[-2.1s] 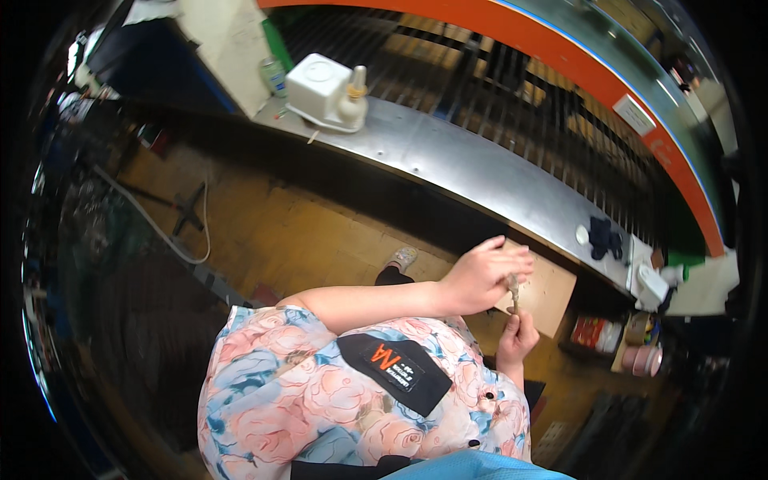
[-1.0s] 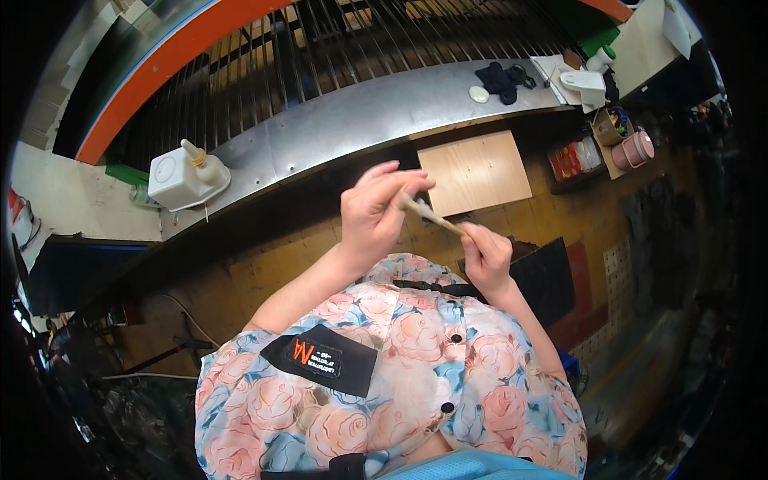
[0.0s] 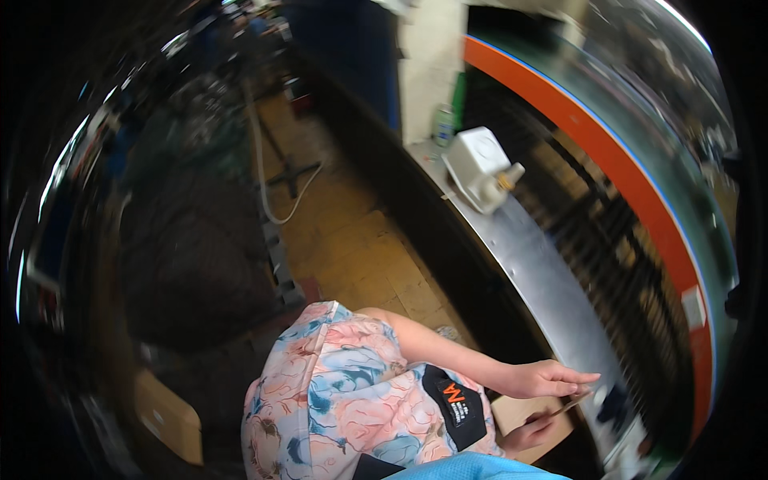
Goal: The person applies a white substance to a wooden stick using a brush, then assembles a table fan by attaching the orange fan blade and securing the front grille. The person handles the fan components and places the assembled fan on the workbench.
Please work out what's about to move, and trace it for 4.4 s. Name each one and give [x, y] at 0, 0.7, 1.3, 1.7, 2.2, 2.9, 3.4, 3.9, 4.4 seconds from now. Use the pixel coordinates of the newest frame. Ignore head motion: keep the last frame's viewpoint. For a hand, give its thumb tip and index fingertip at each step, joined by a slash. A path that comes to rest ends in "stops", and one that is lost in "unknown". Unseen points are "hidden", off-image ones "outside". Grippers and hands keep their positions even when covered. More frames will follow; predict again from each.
wooden stick with white glue-coated tip: [564, 408] [515, 251] [474, 225] [478, 203] [466, 183] [484, 154] [505, 176] [495, 176] [421, 198]
left hand: [572, 388]/[598, 372] [477, 241]/[490, 232] [432, 195]/[446, 190] [452, 219]/[439, 216] [434, 199]/[423, 198] [419, 160]/[429, 176] [394, 128]/[448, 148] [386, 125]/[440, 136] [373, 117]/[427, 114]
right hand: [548, 417]/[544, 409] [518, 269]/[512, 270] [486, 240]/[482, 244] [457, 227]/[468, 223] [440, 206]/[450, 205] [452, 179]/[441, 182] [501, 192]/[473, 190] [489, 195]/[466, 197] [428, 217]/[422, 219]

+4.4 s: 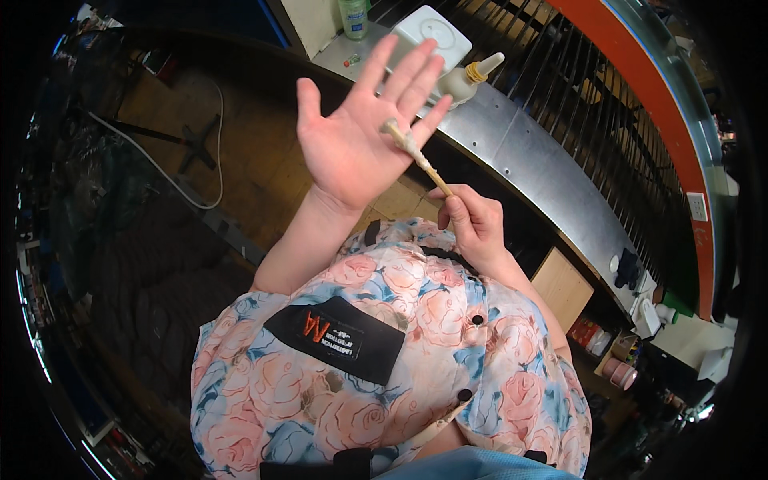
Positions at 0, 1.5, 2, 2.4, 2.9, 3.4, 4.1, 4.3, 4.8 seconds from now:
wooden stick with white glue-coated tip: [426, 167] [443, 164] [432, 170] [458, 140] [430, 172] [391, 223] [502, 71] [536, 109] [564, 177]
left hand: [302, 78]/[401, 40] [299, 68]/[412, 25] [297, 71]/[408, 31] [304, 50]/[402, 4] [348, 24]/[407, 3] [402, 12]/[436, 3] [495, 107]/[509, 78] [507, 145]/[526, 105] [525, 204]/[555, 166]
right hand: [450, 197]/[438, 197] [453, 204]/[450, 208] [444, 207]/[450, 215] [460, 191]/[456, 204] [452, 197]/[465, 204] [436, 227]/[443, 230] [643, 223]/[592, 154] [651, 237]/[603, 159] [650, 242]/[615, 162]

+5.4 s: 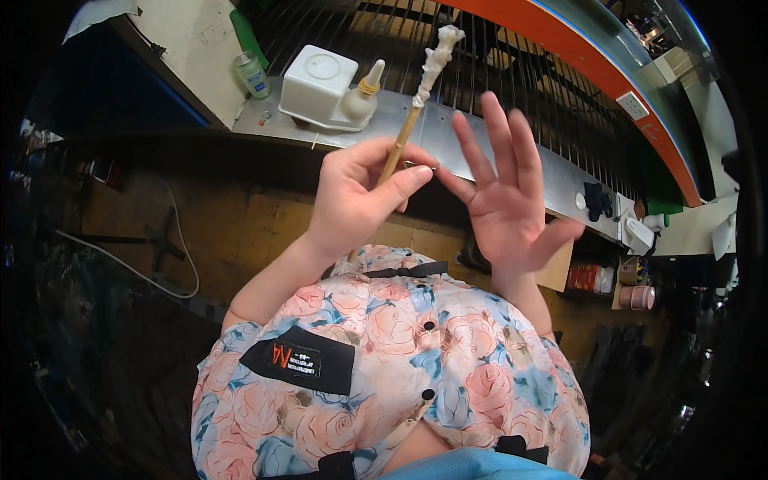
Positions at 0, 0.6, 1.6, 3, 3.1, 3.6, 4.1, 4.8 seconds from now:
wooden stick with white glue-coated tip: [407, 127] [404, 149] [557, 267] [484, 145] [452, 127] [461, 127] hidden hidden
orange five-blade fan propeller: hidden hidden hidden [667, 386] [667, 386] [667, 386] [665, 385] [665, 367]
wire fan grille with perforated hub: hidden hidden hidden [667, 381] [667, 381] [667, 381] [666, 384] [673, 362]
wire fan grille with solid hub: hidden hidden hidden [667, 383] [667, 383] [667, 383] [665, 385] [670, 364]
black fan rim ring: hidden hidden hidden [671, 386] [671, 386] [671, 386] [669, 387] [674, 363]
left hand: [420, 167]/[424, 156] [416, 193]/[413, 173] [526, 278]/[535, 259] [467, 156]/[473, 151] [440, 137]/[445, 131] [474, 146]/[475, 138] [616, 261]/[615, 260] [665, 321]/[652, 336]
right hand: [586, 245]/[504, 129] [450, 258]/[457, 249] [491, 322]/[493, 323] [557, 293]/[561, 288] [563, 304]/[568, 299] [627, 430]/[616, 424] [637, 432]/[624, 431] [619, 409]/[623, 414]

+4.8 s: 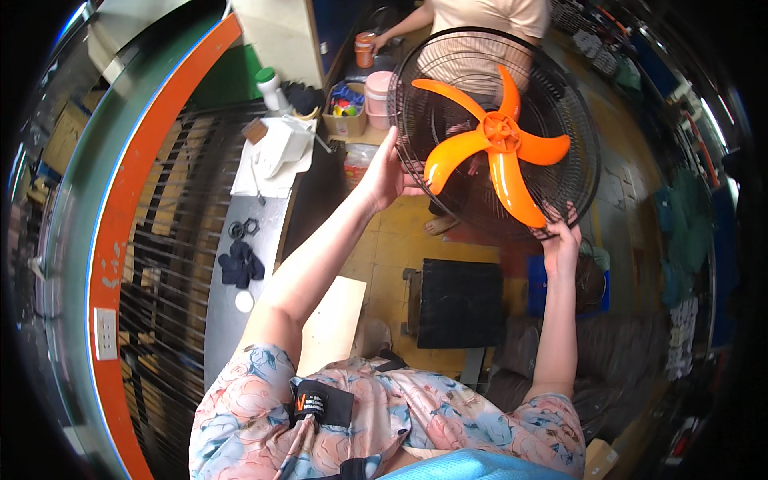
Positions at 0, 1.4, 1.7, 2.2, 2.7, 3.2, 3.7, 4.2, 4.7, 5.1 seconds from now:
orange five-blade fan propeller: [498, 132] [227, 350] [227, 351] [203, 345] [172, 342] [224, 343] [224, 340] [201, 376] [158, 418] [163, 399]
wire fan grille with perforated hub: [492, 139] [193, 396] [187, 401] [187, 401] [187, 401] [187, 401] [187, 401] [187, 401] [181, 402] [177, 396]
wire fan grille with solid hub: [494, 136] [216, 366] [213, 364] [213, 364] [213, 364] [213, 364] [213, 358] [194, 391] [171, 426] [170, 407]
black fan rim ring: [494, 128] [230, 345] [246, 285] [288, 263] [256, 290] [256, 276] [276, 276] [257, 307] [234, 333] [229, 319]
left hand: [395, 129]/[426, 147] [233, 403]/[214, 399] [231, 380]/[215, 378] [219, 383]/[212, 375] [193, 380]/[189, 375] [226, 376]/[211, 371] [203, 389]/[201, 392] [196, 422]/[194, 424] [197, 462]/[198, 464] [196, 440]/[197, 442]
right hand: [552, 226]/[565, 199] [296, 313]/[295, 308] [314, 290]/[308, 287] [354, 304]/[340, 301] [330, 317]/[318, 316] [325, 313]/[315, 313] [328, 315]/[317, 316] [321, 323]/[314, 324] [285, 345]/[284, 335] [323, 332]/[318, 311]

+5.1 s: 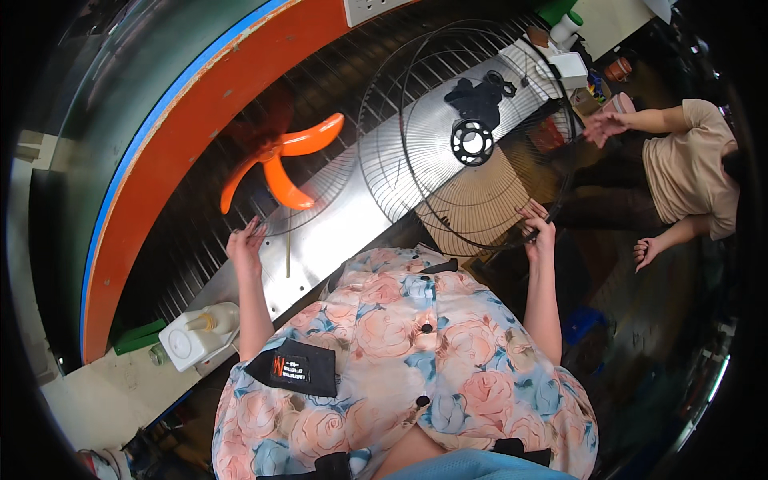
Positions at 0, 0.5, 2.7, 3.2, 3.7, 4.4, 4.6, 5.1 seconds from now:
wooden stick with white glue-coated tip: [288, 245] [288, 245] [288, 245] [288, 245] [288, 245] [270, 265] [252, 290] [243, 297]
orange five-blade fan propeller: [268, 149] [413, 111] [420, 125] stops
wire fan grille with perforated hub: [472, 143] [451, 79] [281, 277] [247, 257] [271, 272] [366, 245] [341, 240] [258, 264]
wire fan grille with solid hub: [278, 162] [410, 116] [424, 136] stops
black fan rim ring: [486, 136] [469, 112] [335, 200] [319, 224] [301, 211] [313, 230] stops
left hand: [246, 226]/[244, 229] [355, 163]/[355, 170] [230, 291]/[246, 261] [279, 271]/[280, 263] [264, 266]/[252, 253] [279, 286]/[276, 279] [276, 310]/[269, 301] [278, 272]/[270, 269]
right hand: [529, 219]/[529, 200] [531, 212]/[534, 188] [437, 217]/[435, 196] [410, 224]/[409, 204] [399, 219]/[400, 198] [439, 221]/[443, 197] [430, 223]/[432, 203] [397, 238]/[392, 220]

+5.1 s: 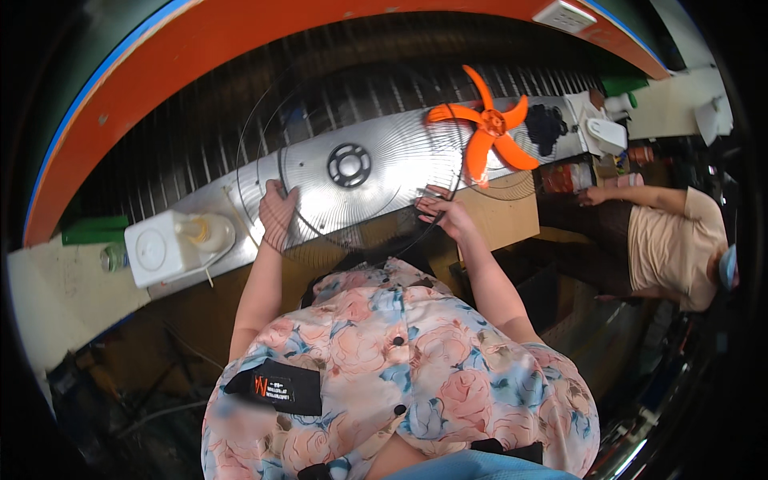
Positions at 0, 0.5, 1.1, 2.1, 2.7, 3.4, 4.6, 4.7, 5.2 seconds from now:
wire fan grille with perforated hub: [349, 166] [391, 148] [352, 172] [352, 169] [355, 169] [349, 169] [343, 160] stops
black fan rim ring: [372, 160] [415, 162] [357, 173] [359, 170] [358, 169] [359, 166] [348, 163] stops
left hand: [287, 195]/[277, 189] [328, 166]/[326, 153] [256, 204]/[266, 205] [269, 206]/[264, 205] [271, 203]/[266, 201] [282, 210]/[270, 196] [272, 199]/[266, 183] stops
right hand: [432, 204]/[428, 187] [468, 195]/[479, 172] [436, 193]/[437, 187] [445, 179]/[447, 178] [448, 178]/[447, 177] [459, 179]/[463, 174] [625, 290]/[639, 297] [625, 289]/[638, 296] [625, 283]/[638, 292]

